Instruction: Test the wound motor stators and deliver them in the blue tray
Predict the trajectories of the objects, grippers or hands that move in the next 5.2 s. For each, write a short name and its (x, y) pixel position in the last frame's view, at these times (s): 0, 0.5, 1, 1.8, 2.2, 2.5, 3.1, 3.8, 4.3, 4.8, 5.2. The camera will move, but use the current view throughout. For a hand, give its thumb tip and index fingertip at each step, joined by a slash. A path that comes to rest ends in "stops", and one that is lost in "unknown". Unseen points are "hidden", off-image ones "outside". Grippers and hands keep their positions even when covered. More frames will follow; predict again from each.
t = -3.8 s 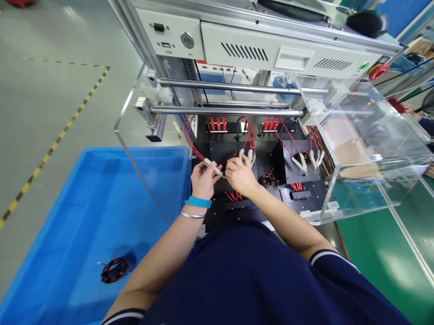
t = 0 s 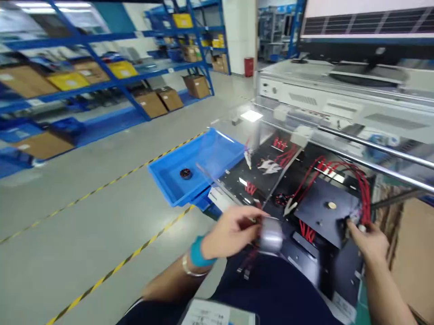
wound motor stator: (270, 235) (190, 181) stops
wound motor stator: (283, 200) (283, 200) (283, 200) (288, 205) (335, 211) (335, 210) (336, 209) (338, 210) stops
bunch of white test clips with red leads: (359, 227) (355, 225) (351, 224) (347, 221) (350, 224) (366, 219) (353, 207) (352, 206) (354, 212) (354, 217) (355, 216)
left hand: (263, 225)/(271, 219) (186, 177)/(184, 177) unknown

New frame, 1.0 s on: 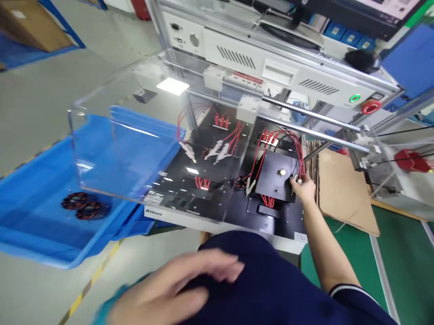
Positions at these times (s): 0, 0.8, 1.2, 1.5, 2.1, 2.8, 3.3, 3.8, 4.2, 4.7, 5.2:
wound motor stator: (241, 183) (254, 188) (291, 176) (291, 175) (292, 175) (292, 175) (292, 175) (292, 177) (291, 177) stops
bunch of white test clips with red leads: (298, 181) (298, 180) (301, 181) (310, 174) (303, 169) (301, 168) (301, 172) (301, 175) (301, 175) (296, 175) (305, 171)
right hand: (291, 178)/(298, 177) (295, 179)/(300, 178) (296, 181)/(301, 180) (304, 171)/(307, 172) (299, 164)/(304, 168) (297, 162)/(302, 165) (310, 162)/(307, 172) (315, 164)/(314, 172) (317, 163)/(314, 172) (310, 170)/(310, 172) (289, 183)/(283, 183)

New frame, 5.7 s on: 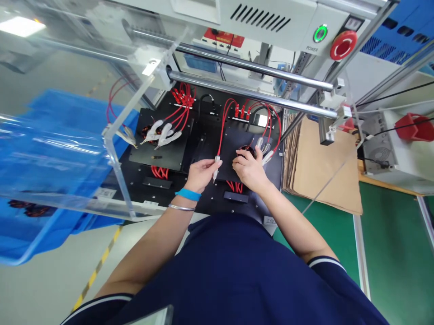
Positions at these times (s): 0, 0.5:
white test clip with red lead: (216, 168) (228, 155)
left hand: (224, 162)/(220, 162) (231, 142)/(226, 151)

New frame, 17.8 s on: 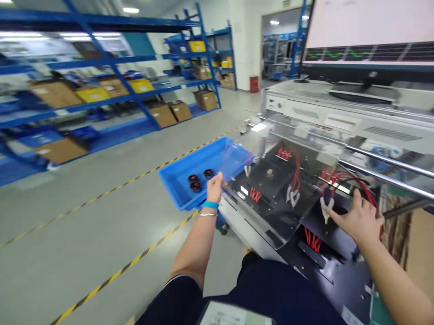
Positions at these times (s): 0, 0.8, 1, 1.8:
blue plastic tray: (203, 172) (203, 172) (203, 172) (190, 169)
wound motor stator: hidden (326, 216) (314, 220) (205, 250)
right hand: (328, 205)/(356, 192) (318, 218)/(336, 210) (312, 217)/(334, 215) (205, 265)/(220, 242)

